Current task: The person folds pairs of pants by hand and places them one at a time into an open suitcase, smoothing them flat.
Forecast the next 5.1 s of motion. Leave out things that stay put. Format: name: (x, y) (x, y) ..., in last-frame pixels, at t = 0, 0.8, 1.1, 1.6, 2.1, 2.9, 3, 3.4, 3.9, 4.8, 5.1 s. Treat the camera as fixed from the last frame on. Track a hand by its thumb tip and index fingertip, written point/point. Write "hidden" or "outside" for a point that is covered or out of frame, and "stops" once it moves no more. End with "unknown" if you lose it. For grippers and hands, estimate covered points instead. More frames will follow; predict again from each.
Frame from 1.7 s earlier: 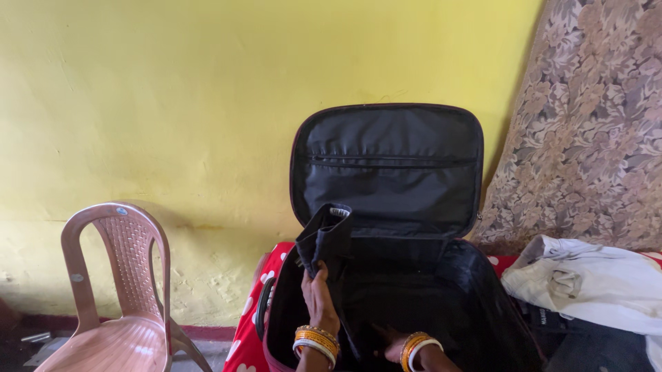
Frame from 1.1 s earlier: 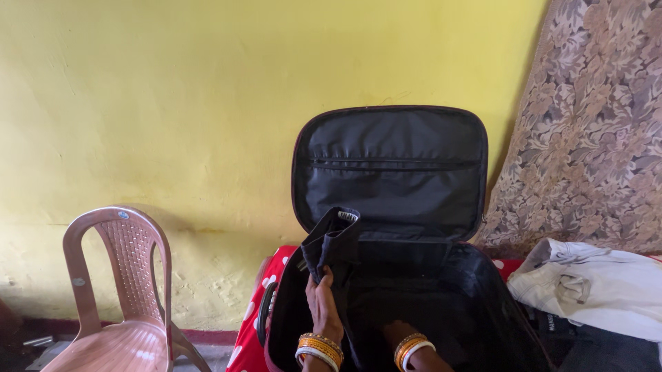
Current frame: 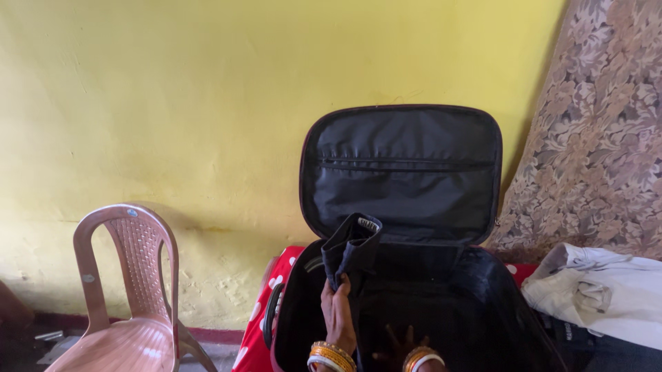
dark navy pants: (353, 263) (378, 270) (393, 289) (409, 298) (420, 305) (417, 332) (418, 335) (414, 339) (411, 335) (410, 339) (406, 334)
left hand: (343, 282)/(351, 278) (369, 289)/(373, 288) (393, 301)/(394, 293) (421, 329)/(412, 295) (441, 359)/(429, 314) (419, 353)/(404, 316) (414, 352)/(400, 315) (409, 355)/(400, 315) (407, 366)/(398, 326) (404, 371)/(394, 333) (395, 341)/(388, 305)
right hand: outside/(376, 353) (405, 305)/(412, 308) (439, 272)/(405, 295) (461, 265)/(428, 282) (459, 280)/(448, 295) (464, 344)/(476, 328) (464, 347)/(476, 329) (428, 327)/(436, 298) (414, 349)/(417, 318) (417, 355)/(425, 324) (418, 343)/(426, 316)

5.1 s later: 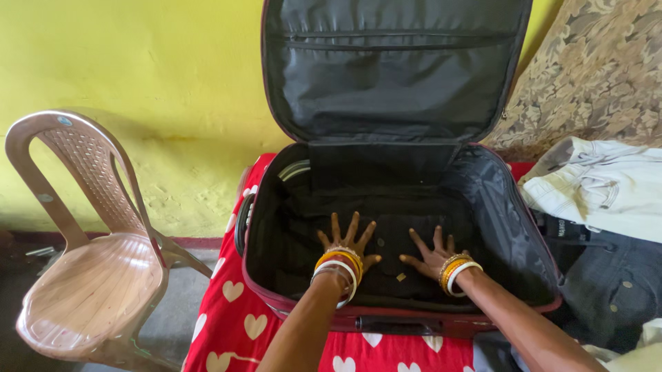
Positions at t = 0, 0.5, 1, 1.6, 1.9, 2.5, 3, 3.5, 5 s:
dark navy pants: (391, 250) (390, 252) (387, 251) (397, 242) (420, 213) (415, 217) stops
left hand: (378, 259)/(372, 222) (379, 266)/(371, 235) (354, 247)/(331, 240) (356, 240)/(347, 242) (374, 215)/(345, 203) (381, 225)/(352, 196) (426, 232)/(413, 190) (428, 240)/(413, 202) (410, 230)/(400, 204)
right hand: (403, 259)/(413, 230) (399, 263)/(414, 234) (422, 252)/(460, 240) (437, 245)/(470, 235) (455, 212)/(492, 195) (453, 212)/(478, 186) (420, 213)/(425, 187) (423, 213)/(429, 188) (409, 221)/(414, 199)

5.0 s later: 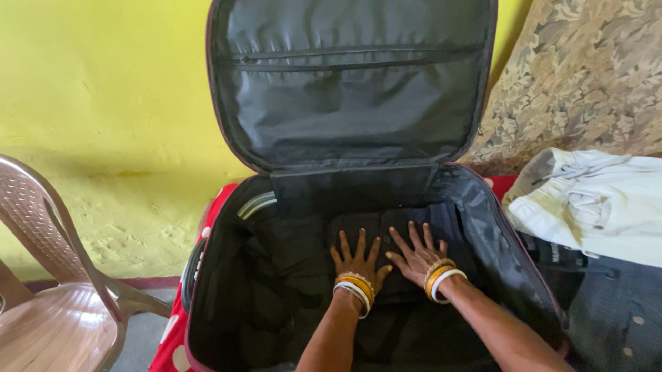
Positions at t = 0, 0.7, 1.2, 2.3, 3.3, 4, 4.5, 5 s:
dark navy pants: (393, 252) (386, 255) (388, 254) (391, 257) (440, 370) stops
left hand: (390, 269)/(378, 238) (383, 272)/(368, 239) (388, 276)/(377, 244) (394, 295)/(373, 252) (424, 264)/(407, 218) (462, 256)/(444, 206) (523, 267)/(509, 210) (600, 288)/(588, 225)
right hand: (390, 258)/(393, 231) (396, 259)/(406, 230) (384, 265)/(389, 237) (406, 288)/(420, 245) (438, 258)/(446, 215) (477, 245)/(490, 200) (548, 252)/(567, 210) (635, 280)/outside

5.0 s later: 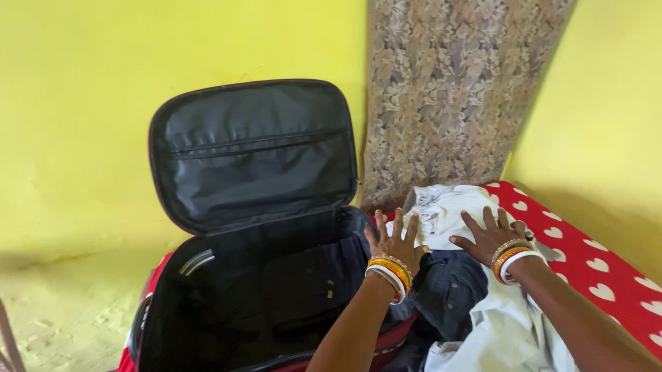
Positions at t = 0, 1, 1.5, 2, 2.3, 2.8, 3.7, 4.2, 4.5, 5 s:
off-white cargo pants: (502, 295) (502, 295) (490, 289) (473, 271) (469, 289) (452, 299) (417, 287) (402, 289) (403, 289) (365, 268)
left hand: (426, 247)/(415, 212) (426, 255)/(417, 220) (418, 252)/(405, 220) (378, 208)/(341, 202) (339, 202)/(339, 215) (335, 222)/(332, 211) (302, 229)/(300, 218) (281, 248)/(281, 240) (283, 245)/(286, 242) (258, 232)/(260, 222)
right hand: (453, 241)/(464, 212) (476, 239)/(478, 222) (470, 208)/(473, 207) (450, 163)/(454, 165) (418, 198)/(407, 186) (405, 253)/(404, 243) (436, 224)/(458, 228) (431, 229)/(447, 210) (443, 228)/(445, 223) (413, 170)/(412, 176)

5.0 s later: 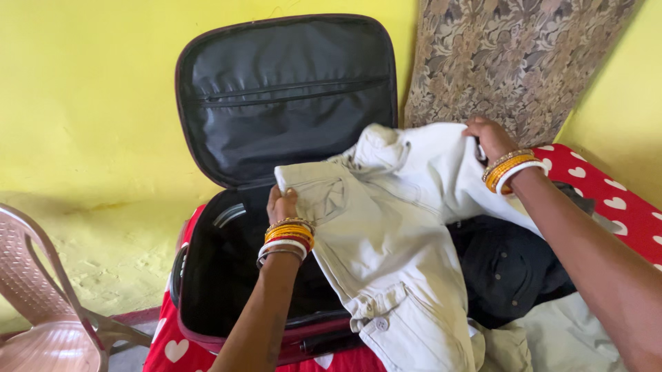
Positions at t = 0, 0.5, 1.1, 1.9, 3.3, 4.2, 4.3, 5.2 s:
off-white cargo pants: (409, 236) (378, 250) (366, 255) (364, 259) (348, 261) (344, 261) (342, 257) (368, 212)
left hand: (294, 191)/(295, 181) (271, 210)/(271, 200) (267, 213)/(267, 202) (262, 202)/(277, 202) (245, 164)/(250, 161) (234, 164)/(245, 163) (235, 161)/(248, 159) (238, 232)/(241, 226)
right hand: (466, 131)/(463, 138) (414, 172)/(420, 172) (376, 191)/(376, 195) (354, 181)/(348, 182) (368, 223)/(370, 220) (382, 243)/(394, 222) (382, 246)/(395, 237) (372, 164)/(379, 150)

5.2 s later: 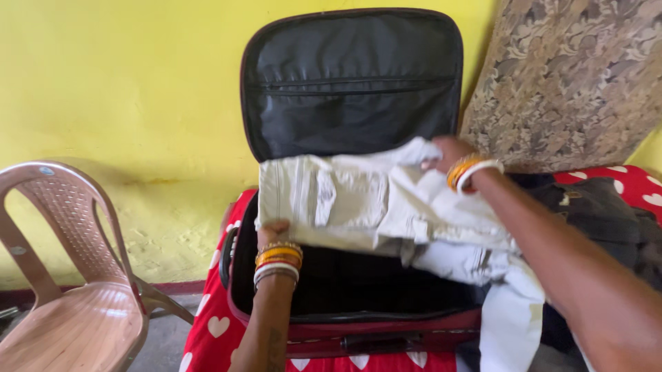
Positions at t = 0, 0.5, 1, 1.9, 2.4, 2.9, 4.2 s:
off-white cargo pants: (414, 215) (409, 263) (411, 264) (429, 244) (417, 249) (401, 263) (403, 245)
left hand: (280, 219)/(283, 214) (273, 244)/(279, 249) (268, 243)/(274, 249) (277, 245)/(283, 246) (277, 244)/(279, 239) (333, 228)/(321, 195) (352, 238)/(331, 237)
right hand: (423, 166)/(431, 152) (443, 251)/(444, 232) (482, 280)/(437, 248) (386, 269)/(383, 242) (361, 281)/(360, 259) (382, 199)/(371, 215) (410, 227)/(420, 205)

